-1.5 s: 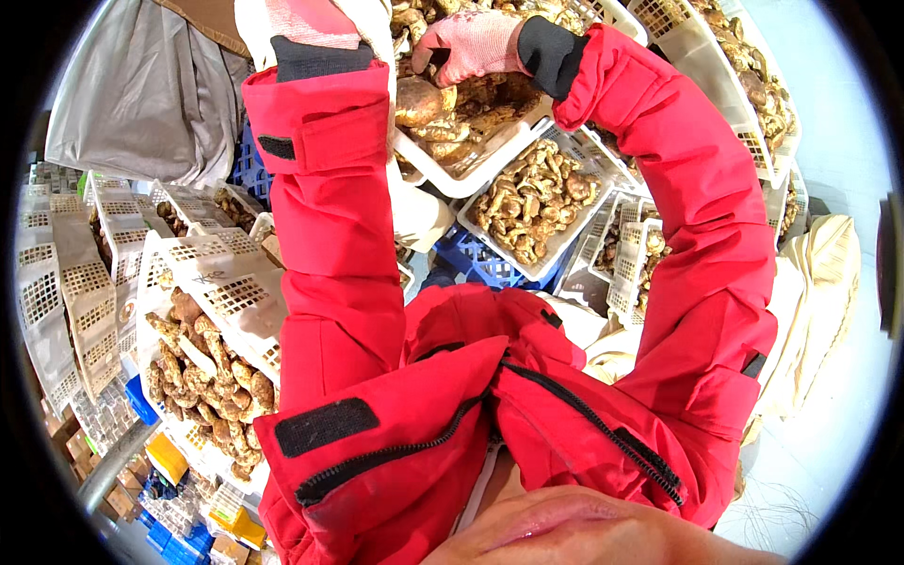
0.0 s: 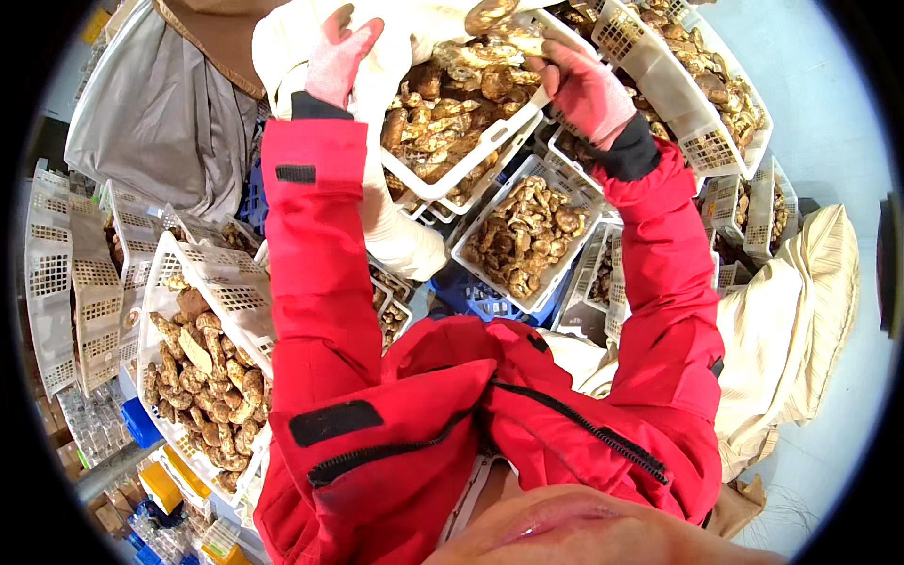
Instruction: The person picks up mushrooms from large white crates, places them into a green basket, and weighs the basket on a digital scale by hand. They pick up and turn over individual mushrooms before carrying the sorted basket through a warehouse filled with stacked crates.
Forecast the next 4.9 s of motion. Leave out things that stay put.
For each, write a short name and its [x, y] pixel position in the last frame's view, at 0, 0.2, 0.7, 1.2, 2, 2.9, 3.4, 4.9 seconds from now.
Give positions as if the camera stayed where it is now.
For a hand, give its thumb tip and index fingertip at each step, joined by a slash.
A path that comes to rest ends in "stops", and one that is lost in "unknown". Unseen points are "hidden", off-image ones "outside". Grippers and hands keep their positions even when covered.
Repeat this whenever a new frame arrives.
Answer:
large brown-capped mushroom: [496, 23] [494, 14] [386, 64] [383, 132] [416, 197] [330, 192] [337, 190] [401, 289]
cream striped cloth: [388, 49] [341, 84] stops
left hand: [376, 21]/[357, 7] [414, 39]/[388, 24] [408, 77]/[416, 68] [391, 146]/[402, 117] [429, 216]/[432, 186] [350, 210]/[360, 186] [356, 207]/[366, 182] [409, 320]/[401, 290]
right hand: [561, 55]/[547, 40] [549, 60]/[535, 44] [546, 71]/[522, 57] [454, 89]/[453, 73] [493, 206]/[472, 187] [472, 111]/[476, 93] [484, 88]/[485, 79] [480, 250]/[466, 234]

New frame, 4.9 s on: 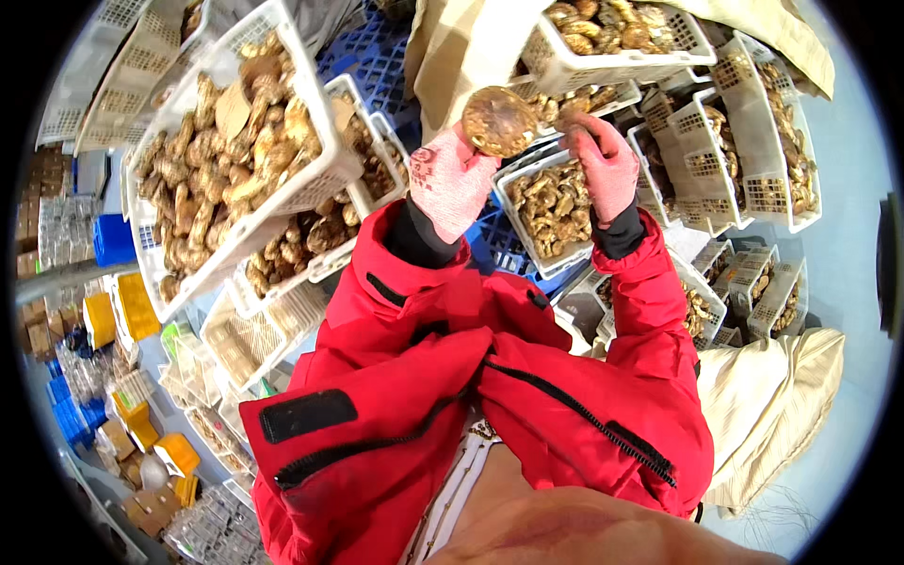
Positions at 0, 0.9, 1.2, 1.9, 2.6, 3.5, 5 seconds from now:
large brown-capped mushroom: [501, 121] [281, 273] [262, 331] [249, 413] [264, 414] stops
small round-capped mushroom: hidden hidden hidden hidden hidden [287, 416] [284, 438]
left hand: [493, 154]/[499, 124] [300, 302]/[290, 292] [278, 338]/[274, 326] [258, 413]/[254, 405] [285, 425]/[286, 418] [298, 449]/[300, 441] [281, 447]/[288, 441]
right hand: [576, 136]/[568, 119] [325, 299]/[319, 294] [299, 329]/[300, 316] [263, 409]/[262, 403] [269, 406]/[273, 402] [276, 411]/[272, 406] [269, 442]/[268, 442]

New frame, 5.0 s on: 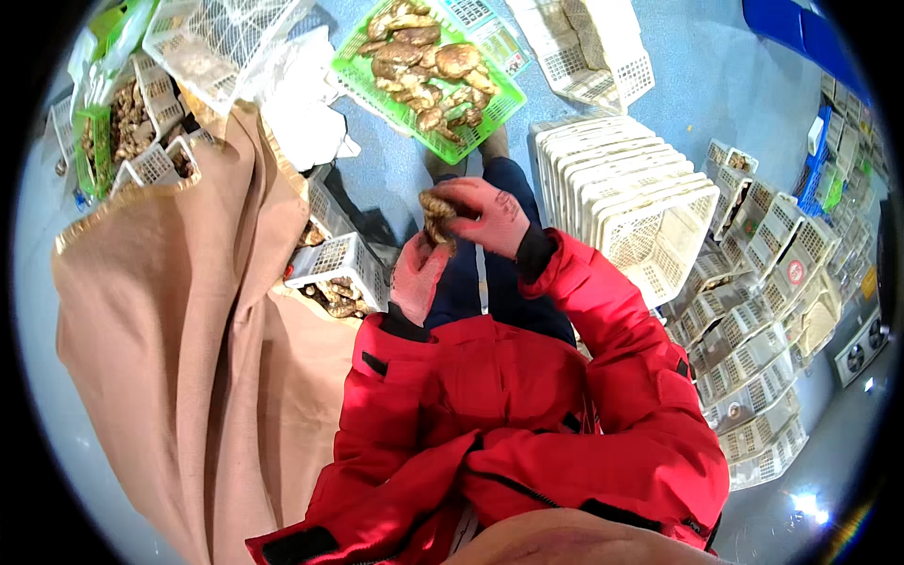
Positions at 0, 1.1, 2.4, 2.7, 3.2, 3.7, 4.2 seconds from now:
small round-capped mushroom: [439, 219] [443, 203] [421, 212] [427, 213] [430, 206] [439, 125] [445, 114]
long-stemmed flat-capped mushroom: [417, 35] [417, 35] [417, 35] [438, 48] [480, 75] [527, 112] [489, 121]
left hand: [436, 250]/[431, 231] [446, 217]/[450, 209] [429, 224]/[430, 212] [434, 228]/[433, 212] [441, 221]/[438, 205] [450, 140]/[447, 131] [481, 155]/[485, 150]
right hand: [453, 219]/[440, 189] [478, 132]/[476, 117] [429, 49]/[433, 34] [408, 19]/[410, 12] [409, 30]/[412, 14] [550, 116]/[516, 109] [511, 146]/[511, 121]

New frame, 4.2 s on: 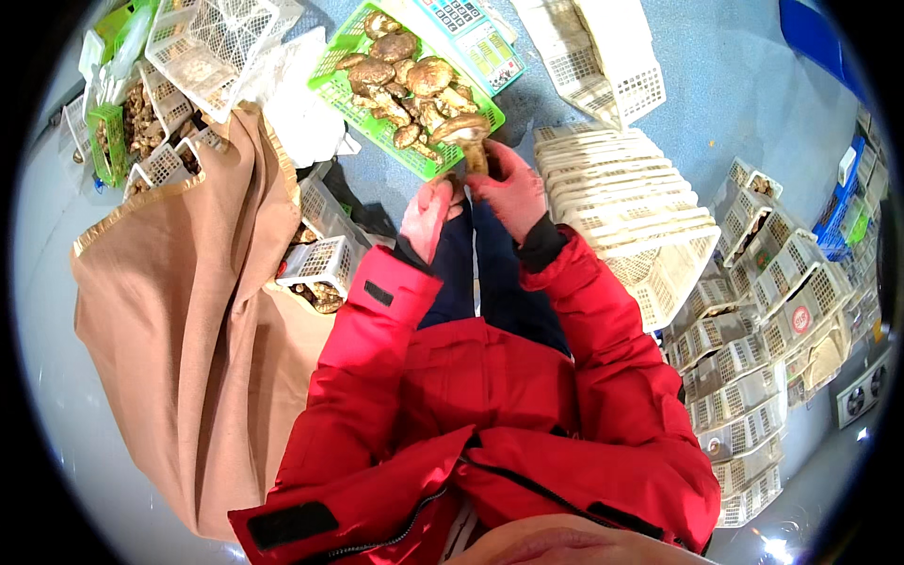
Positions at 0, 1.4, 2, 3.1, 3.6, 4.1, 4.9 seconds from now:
long-stemmed flat-capped mushroom: [468, 138] [442, 162] [519, 284] [580, 498] hidden hidden hidden
cream striped cloth: hidden hidden hidden hidden [601, 470] [595, 481] [530, 472]
left hand: [445, 182]/[455, 174] [452, 199]/[467, 185] [512, 353]/[537, 299] [631, 419]/[628, 404] [601, 306]/[593, 297] [544, 348]/[539, 337] [561, 339]/[561, 332]
right hand: [472, 177]/[479, 147] [475, 212]/[466, 196] [542, 356]/[555, 314] [570, 499]/[575, 495] [561, 492]/[560, 489] [616, 475]/[619, 479] [457, 539]/[456, 542]

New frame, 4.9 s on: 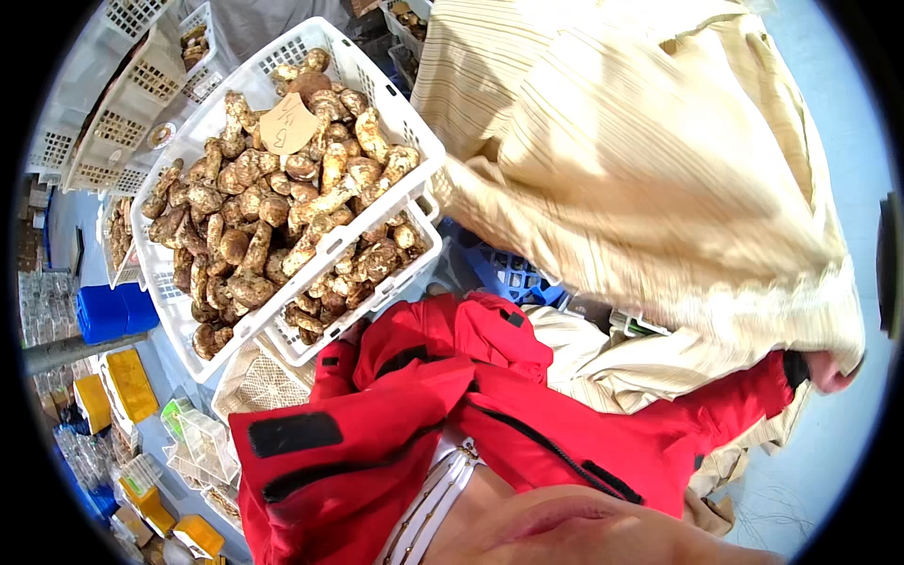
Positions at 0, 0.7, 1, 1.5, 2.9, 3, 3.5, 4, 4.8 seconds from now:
large brown-capped mushroom: hidden hidden hidden hidden [338, 481] [331, 490] [272, 503] [163, 403] [99, 247]
small round-capped mushroom: hidden hidden hidden hidden [356, 480] [346, 484] [285, 493] [176, 413] [111, 269]
green plastic basket: [305, 484] [305, 484] [305, 484] [305, 484] [318, 497] [308, 503] [251, 507] [153, 421] [95, 263]
cream striped cloth: [650, 169] [372, 282] [372, 282] hidden hidden hidden hidden hidden hidden
stack of empty white crates: [261, 381] [261, 381] [261, 381] [261, 381] [275, 394] [280, 379] [272, 356] hidden hidden
left hand: [368, 339]/[368, 337] [376, 394]/[381, 392] [441, 451]/[444, 447] [385, 478]/[388, 471] [355, 500]/[356, 494] [347, 505]/[348, 499] [291, 517]/[288, 510] [175, 437]/[180, 435] [98, 283]/[100, 281]
right hand: [851, 355]/[857, 358] [478, 276]/[470, 270] [351, 396]/[349, 391] [285, 433]/[287, 428] [258, 411]/[259, 408] [261, 395]/[262, 392] [251, 375]/[257, 368] [151, 346]/[154, 345] [114, 213]/[118, 215]

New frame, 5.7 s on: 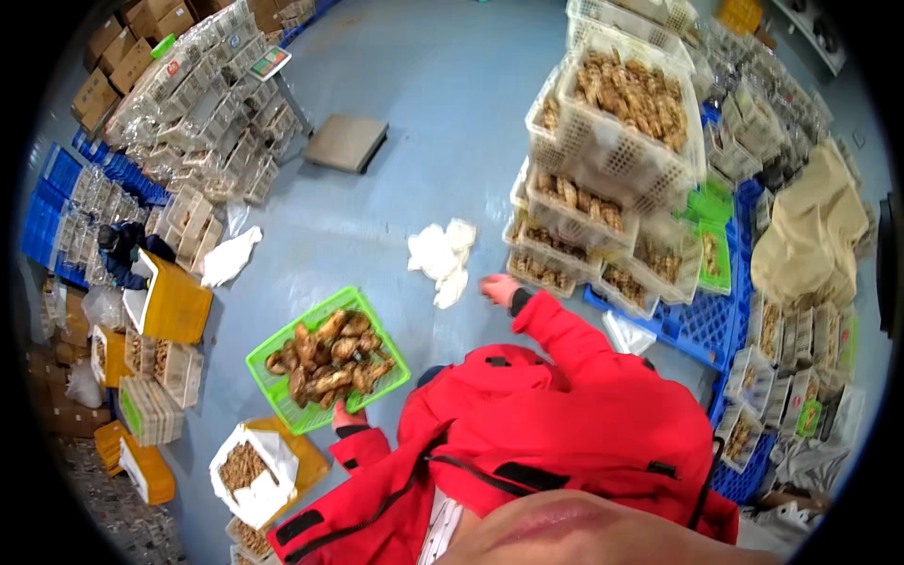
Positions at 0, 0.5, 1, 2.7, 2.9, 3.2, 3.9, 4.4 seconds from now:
large brown-capped mushroom: [307, 347] [311, 162] [348, 70] outside outside outside outside [569, 0]
small round-capped mushroom: [367, 376] [344, 199] [366, 96] outside outside outside outside [559, 2]
green plastic basket: [328, 359] [318, 177] [352, 80] outside outside outside outside outside
left hand: [333, 399]/[336, 396] [309, 206]/[314, 208] [339, 94]/[343, 97] outside outside outside outside outside
right hand: [475, 282]/[472, 282] [444, 133]/[442, 139] [463, 60]/[461, 63] [557, 30]/[557, 31] [568, 24]/[569, 27] [573, 20]/[574, 24] [574, 8]/[574, 12] [588, 16]/[588, 20]

